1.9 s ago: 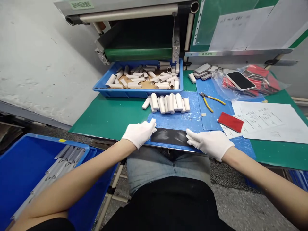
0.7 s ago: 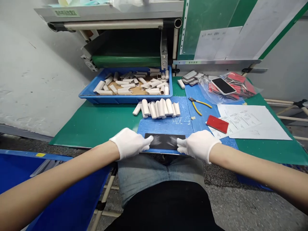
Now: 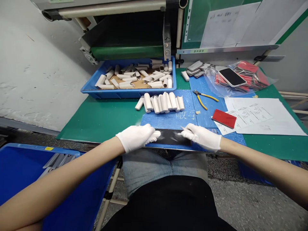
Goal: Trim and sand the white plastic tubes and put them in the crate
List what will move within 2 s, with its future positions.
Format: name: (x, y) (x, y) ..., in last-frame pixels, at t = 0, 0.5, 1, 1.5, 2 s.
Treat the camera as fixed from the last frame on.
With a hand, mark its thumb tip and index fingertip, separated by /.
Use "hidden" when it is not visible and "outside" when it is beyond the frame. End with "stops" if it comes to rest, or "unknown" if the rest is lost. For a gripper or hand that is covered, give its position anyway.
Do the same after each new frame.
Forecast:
white plastic tube: (185, 134) (178, 134) (182, 135) (187, 139) (179, 137)
right hand: (179, 131)/(186, 134) (176, 136)/(180, 133) (179, 139)/(185, 137) (184, 143)/(188, 136) (177, 139)/(178, 130)

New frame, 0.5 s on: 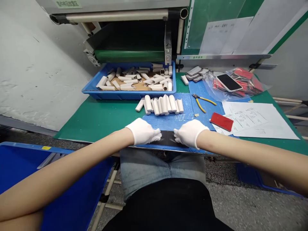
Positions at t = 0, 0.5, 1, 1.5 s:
white plastic tube: (177, 135) (181, 136) (186, 140) (178, 138)
left hand: (160, 137)/(155, 135) (156, 139)/(152, 137) (155, 140)/(149, 136) (160, 141)/(155, 135)
right hand: (176, 137)/(180, 134) (179, 140)/(184, 139) (183, 144)/(187, 137) (176, 140)/(177, 132)

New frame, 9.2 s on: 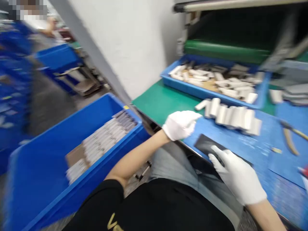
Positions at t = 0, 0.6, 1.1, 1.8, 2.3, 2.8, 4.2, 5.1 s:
white plastic tube: (201, 105) (206, 102) (205, 130) (222, 148) (204, 140) (205, 133) (213, 140) (209, 146)
white plastic tube: (257, 127) (262, 125) (291, 164) (248, 163) (271, 178) (276, 170) (272, 169) (254, 171)
left hand: (195, 124)/(202, 118) (203, 106)/(202, 103) (206, 135)/(198, 130) (218, 152)/(212, 145) (203, 144)/(200, 138) (205, 138)/(202, 127) (212, 143)/(203, 136) (212, 154)/(206, 142)
right hand: (221, 156)/(221, 148) (253, 120)/(257, 124) (281, 160)/(267, 159) (241, 166)/(243, 164) (258, 177)/(261, 173) (258, 167)/(262, 164) (265, 170)/(268, 167) (237, 171)/(235, 156)

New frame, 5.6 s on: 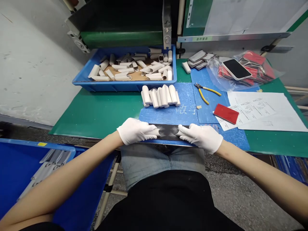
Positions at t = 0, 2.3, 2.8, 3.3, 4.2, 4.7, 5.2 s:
white plastic tube: (182, 132) hidden hidden hidden (46, 182) hidden hidden
left hand: (160, 136)/(155, 128) (67, 140)/(64, 138) outside outside outside unknown

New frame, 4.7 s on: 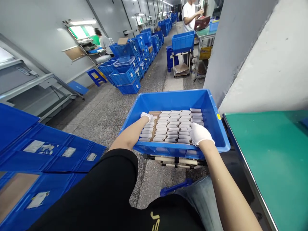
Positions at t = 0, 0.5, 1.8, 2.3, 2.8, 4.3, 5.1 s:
right hand: (189, 126)/(189, 129) (214, 167)/(210, 154) unknown

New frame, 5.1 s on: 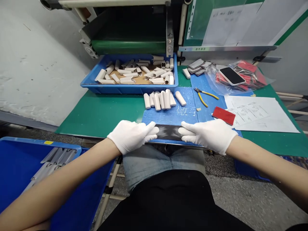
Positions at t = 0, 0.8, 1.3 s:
white plastic tube: (154, 131) (157, 131) (161, 129)
left hand: (155, 136)/(150, 129) (159, 134)/(154, 128) (162, 134)/(157, 128)
right hand: (184, 137)/(185, 128) (179, 134)/(181, 126) (176, 133)/(178, 125)

